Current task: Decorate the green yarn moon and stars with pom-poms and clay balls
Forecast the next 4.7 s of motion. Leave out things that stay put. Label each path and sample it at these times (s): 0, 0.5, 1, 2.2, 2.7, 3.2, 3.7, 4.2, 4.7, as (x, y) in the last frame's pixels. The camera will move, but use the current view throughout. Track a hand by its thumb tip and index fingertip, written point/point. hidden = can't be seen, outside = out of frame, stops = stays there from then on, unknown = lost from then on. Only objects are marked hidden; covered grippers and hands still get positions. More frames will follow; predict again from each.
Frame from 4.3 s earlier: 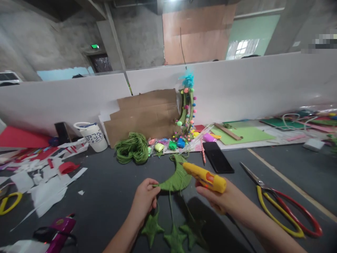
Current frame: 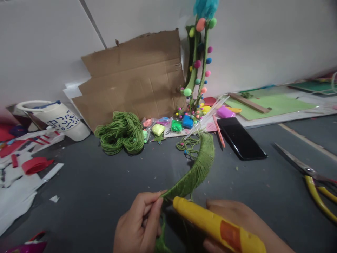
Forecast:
green yarn moon with hanging stars: (198, 172) (198, 172) (197, 171) (176, 163) (180, 160) (184, 164) (194, 157) (198, 160) (198, 161)
yellow hot glue gun: (223, 228) (222, 230) hidden (213, 211) (230, 192) (250, 203) stops
left hand: (161, 200)/(164, 199) (160, 200)/(163, 198) (161, 199)/(163, 199) (141, 180)/(140, 182) (140, 180)/(139, 182) (148, 191)/(147, 197) (152, 205)/(154, 210) (156, 209)/(157, 213) (157, 209)/(161, 212)

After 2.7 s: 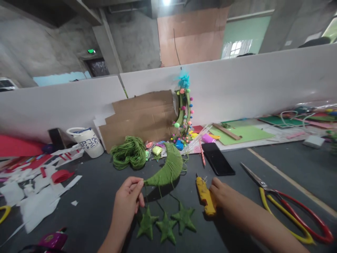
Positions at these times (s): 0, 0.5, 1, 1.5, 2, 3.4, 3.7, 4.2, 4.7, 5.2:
green yarn moon with hanging stars: (170, 169) (170, 170) (176, 166) (179, 168) (179, 169) (179, 168) (178, 166) (181, 165) (184, 168) (186, 169)
left hand: (145, 180)/(143, 184) (149, 186)/(148, 193) (151, 193)/(152, 199) (153, 196)/(154, 200) (154, 197)/(156, 202) (152, 191)/(151, 197) (151, 190)/(151, 196) (151, 189)/(151, 194) (154, 193)/(151, 194) (155, 195)/(151, 195)
right hand: (228, 203)/(213, 201) (164, 189)/(159, 193) (161, 192)/(160, 194) (162, 193)/(163, 197) (163, 193)/(162, 193) (167, 188)/(158, 192) (164, 187)/(157, 184) (161, 194)/(160, 193) (161, 194)/(161, 195) (162, 194)/(162, 195)

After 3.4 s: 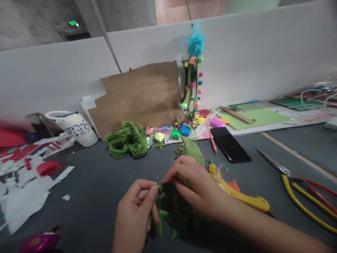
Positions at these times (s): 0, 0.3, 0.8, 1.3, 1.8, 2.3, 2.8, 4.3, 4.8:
green yarn moon with hanging stars: (192, 156) (190, 154) (193, 152) (197, 156) (199, 157) (199, 157) (192, 155) (183, 170) (184, 169)
left hand: (158, 186)/(157, 192) (158, 185)/(157, 191) (157, 184)/(156, 189) (161, 187)/(157, 188) (162, 190)/(157, 189) (161, 187)/(157, 190) (158, 182)/(162, 187) (165, 191)/(158, 199) (165, 192)/(158, 199)
right hand: (178, 182)/(167, 187) (175, 181)/(165, 178) (169, 188)/(169, 187) (169, 188)/(169, 189) (170, 188)/(170, 189) (169, 190)/(170, 189) (170, 188)/(169, 186) (191, 207)/(181, 210) (191, 208)/(181, 214)

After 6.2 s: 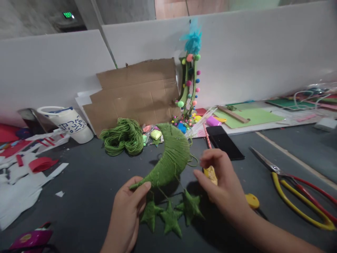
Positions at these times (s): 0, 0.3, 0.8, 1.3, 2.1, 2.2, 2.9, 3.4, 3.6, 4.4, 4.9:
green yarn moon with hanging stars: (171, 160) (179, 163) (182, 164) (182, 163) (185, 162) (189, 161) (189, 159) (188, 161) (187, 163) (190, 160) (189, 160)
left hand: (152, 183)/(146, 190) (160, 187)/(152, 194) (162, 190)/(155, 196) (163, 190)/(155, 196) (164, 189)/(159, 196) (164, 191)/(161, 191) (158, 183)/(157, 192) (158, 185)/(156, 197) (156, 188)/(155, 199) (158, 184)/(156, 196) (147, 192)/(150, 180)
right hand: (196, 173)/(199, 163) (185, 178)/(181, 163) (185, 177)/(184, 165) (184, 179)/(183, 171) (186, 174)/(182, 170) (189, 170)/(183, 165) (188, 171)/(184, 166) (187, 172)/(183, 166) (188, 173)/(183, 166) (190, 170)/(186, 165) (192, 169)/(188, 167)

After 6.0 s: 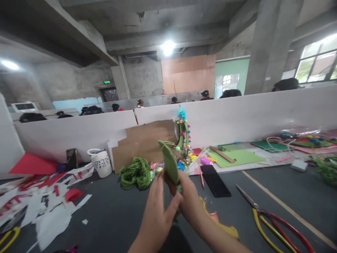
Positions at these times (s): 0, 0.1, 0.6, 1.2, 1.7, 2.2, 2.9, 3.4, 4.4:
green yarn moon with hanging stars: (170, 165) (161, 167) (159, 180) (153, 181) (147, 165) (143, 146) (143, 139) (149, 164) (162, 190)
left hand: (174, 196)/(165, 173) (171, 189)/(162, 172) (160, 186)/(162, 177) (154, 188)/(157, 180) (148, 173)/(150, 164) (151, 172)/(153, 161) (148, 152)/(150, 147) (152, 173)/(156, 166) (162, 198)/(162, 196)
right hand: (170, 183)/(166, 175) (168, 191)/(162, 176) (169, 147)/(166, 146) (160, 124)/(156, 125) (159, 134)/(155, 138) (152, 126)/(153, 130) (152, 116)/(154, 120) (167, 107)/(160, 107) (160, 148)/(159, 149)

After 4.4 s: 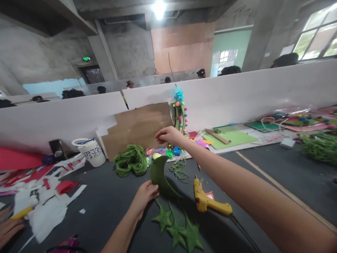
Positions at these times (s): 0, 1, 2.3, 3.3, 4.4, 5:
green yarn moon with hanging stars: (159, 179) (161, 180) (161, 190) (165, 195) (157, 200) (158, 201)
left hand: (159, 185)/(159, 182) (164, 203)/(166, 189) outside/(158, 246) (164, 178)/(160, 167) (146, 169)/(147, 174) (152, 183)/(154, 184)
right hand: (154, 136)/(153, 136) (158, 152)/(157, 150) outside (174, 172)/(169, 165) (161, 164)/(160, 161) (161, 178)/(161, 175)

